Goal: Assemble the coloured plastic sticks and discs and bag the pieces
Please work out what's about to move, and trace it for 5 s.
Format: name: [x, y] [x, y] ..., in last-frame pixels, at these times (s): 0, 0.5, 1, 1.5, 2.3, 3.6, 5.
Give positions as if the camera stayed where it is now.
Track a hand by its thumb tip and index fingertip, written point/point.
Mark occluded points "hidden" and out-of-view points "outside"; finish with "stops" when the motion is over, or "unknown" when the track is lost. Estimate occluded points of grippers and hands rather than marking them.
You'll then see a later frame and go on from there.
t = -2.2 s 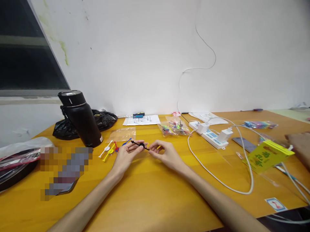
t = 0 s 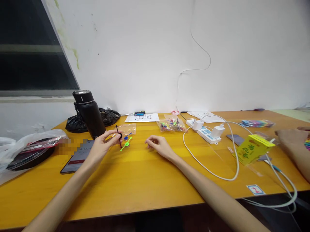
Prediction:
black stick with disc: [120, 136] [111, 152] stops
left hand: [120, 136]/[120, 132] [117, 151]/[113, 149] [117, 149]/[115, 149] [134, 131]/[133, 135] [144, 146]/[142, 150] [145, 146]/[143, 150] [139, 137]/[140, 128]
right hand: [147, 140]/[146, 144] [147, 140]/[147, 144] [147, 141]/[148, 144] [155, 137]/[157, 141] stops

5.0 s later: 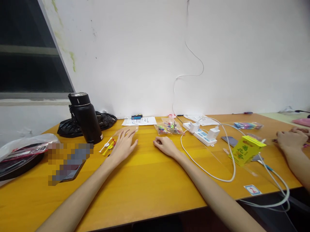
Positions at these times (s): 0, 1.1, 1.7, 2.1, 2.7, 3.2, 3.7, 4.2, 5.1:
clear plastic bag: [126, 132] [146, 137] [145, 141] [145, 140] [144, 139] [145, 139] [145, 139] [146, 137] [144, 139]
left hand: [137, 140]/[138, 131] [147, 148]/[149, 128] [146, 149]/[147, 131] [145, 147]/[145, 129] [146, 147]/[144, 129] [146, 146]/[146, 129] [144, 146]/[146, 129] [142, 142]/[143, 129] [144, 146]/[143, 128]
right hand: [155, 142]/[157, 145] [156, 134]/[156, 125] [154, 135]/[156, 132] [154, 137]/[156, 127] [150, 142]/[152, 129] [151, 139]/[152, 130] [152, 137]/[154, 130] [155, 133]/[159, 132] [152, 140]/[148, 131]

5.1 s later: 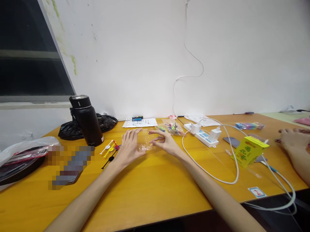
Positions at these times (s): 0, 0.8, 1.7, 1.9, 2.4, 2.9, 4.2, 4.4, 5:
clear plastic bag: [145, 142] [143, 142] [145, 144] [144, 142] [127, 134] [125, 131] [132, 132] [126, 127] [127, 131]
green stick with disc: hidden hidden hidden hidden [125, 151] [125, 151] [129, 139] hidden hidden
left hand: [145, 148]/[144, 130] [144, 147]/[144, 131] [147, 150]/[149, 134] [146, 147]/[146, 133] [129, 136]/[126, 125] [125, 134]/[122, 123] [135, 137]/[131, 126] [129, 132]/[123, 121] [131, 134]/[126, 122]
right hand: [153, 142]/[149, 133] [150, 143]/[147, 143] [146, 153]/[145, 143] [147, 149]/[146, 140] [148, 144]/[147, 143] [128, 144]/[129, 145] [136, 127]/[133, 129] [142, 113]/[141, 114] [131, 140]/[130, 140]

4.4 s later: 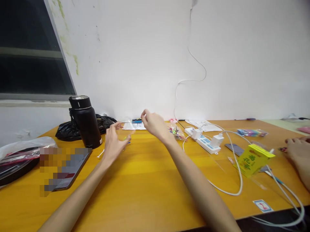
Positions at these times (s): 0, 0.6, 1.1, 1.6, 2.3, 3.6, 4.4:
black stick with disc: [109, 164] [109, 164] [109, 164] [109, 164] [109, 164] [109, 164] [102, 170]
clear plastic bag: [126, 130] [127, 134] [129, 134] [135, 137] [138, 140] [137, 139] hidden
blue stick with disc: hidden hidden [127, 143] [147, 121] [140, 138] [137, 146] hidden
left hand: [128, 135]/[123, 124] [131, 137]/[126, 125] [134, 139]/[130, 127] [137, 141]/[133, 129] [141, 145]/[137, 133] [143, 148]/[135, 134] unknown
right hand: [143, 117]/[142, 117] [130, 143]/[130, 143] [135, 139]/[132, 139] [152, 116]/[151, 116] [144, 132]/[142, 132] [144, 131]/[143, 132] [106, 162]/[100, 167]

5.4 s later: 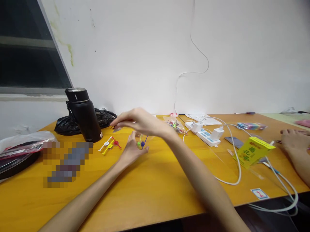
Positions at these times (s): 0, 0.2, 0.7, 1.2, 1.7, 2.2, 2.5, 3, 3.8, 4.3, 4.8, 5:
black stick with disc: [114, 127] [138, 109] [160, 111] [147, 127] [143, 129] [137, 135] [127, 131] [116, 125] [130, 129] [132, 132] stops
clear plastic bag: hidden [144, 135] [144, 135] [144, 134] [142, 134] [140, 132] [129, 124] [117, 118] [134, 123] [138, 130] stops
green stick with disc: hidden [137, 142] [137, 142] [138, 141] [137, 141] [136, 140] [128, 136] [120, 131] [130, 135] [130, 137] stops
blue stick with disc: hidden [141, 142] [141, 142] [142, 141] [141, 141] [140, 140] [132, 134] [123, 128] [134, 133] [134, 137] stops
red stick with disc: [116, 143] [116, 143] [116, 143] [116, 143] [116, 143] [116, 143] [116, 143] hidden hidden [153, 107] [149, 118] [147, 123]
right hand: [120, 125]/[111, 129] [144, 103]/[137, 104] [164, 104]/[161, 104] [152, 119]/[147, 121] [150, 121]/[147, 122] [150, 116]/[147, 117] [149, 111]/[146, 112] [125, 147]/[129, 147] [140, 124]/[139, 127] [161, 103]/[158, 104] [157, 114]/[152, 115] [154, 118]/[149, 119]

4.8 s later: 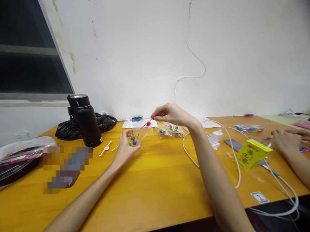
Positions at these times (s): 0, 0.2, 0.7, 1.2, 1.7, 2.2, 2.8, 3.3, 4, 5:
black stick with disc: [132, 137] [133, 137] [134, 137] [134, 138] [125, 134] [121, 129] [127, 129] [129, 140] [133, 141] [134, 141]
clear plastic bag: [139, 134] [139, 135] [139, 135] [139, 134] [126, 132] [122, 126] [128, 127] [138, 137] [141, 139] [142, 139]
green stick with disc: [131, 142] [131, 143] [132, 143] [132, 143] [124, 139] [118, 136] [125, 138] hidden hidden hidden
blue stick with disc: [135, 142] [135, 143] [137, 143] [137, 143] [128, 138] [123, 135] [129, 137] [132, 146] [135, 146] [137, 146]
red stick with disc: [148, 124] [147, 128] [140, 130] [137, 139] [127, 136] [121, 132] [126, 134] [134, 141] [138, 143] [140, 144]
yellow stick with disc: [114, 149] [114, 149] [114, 149] [114, 149] hidden hidden [136, 138] [155, 125] [146, 136] [144, 140]
left hand: [139, 143]/[133, 131] [140, 144]/[134, 131] [142, 144]/[135, 131] [140, 144]/[134, 132] [132, 138]/[123, 129] [127, 134]/[116, 128] [132, 137]/[123, 128] [134, 145]/[132, 133] [138, 146]/[137, 133] [140, 146]/[138, 133]
right hand: [156, 119]/[151, 120] [153, 123]/[149, 124] [148, 124]/[145, 125] [148, 121]/[144, 122] [136, 123]/[129, 126] [131, 144]/[127, 139] [141, 141]/[140, 140] [162, 127]/[160, 127] [152, 137]/[150, 137] [152, 135]/[149, 135]

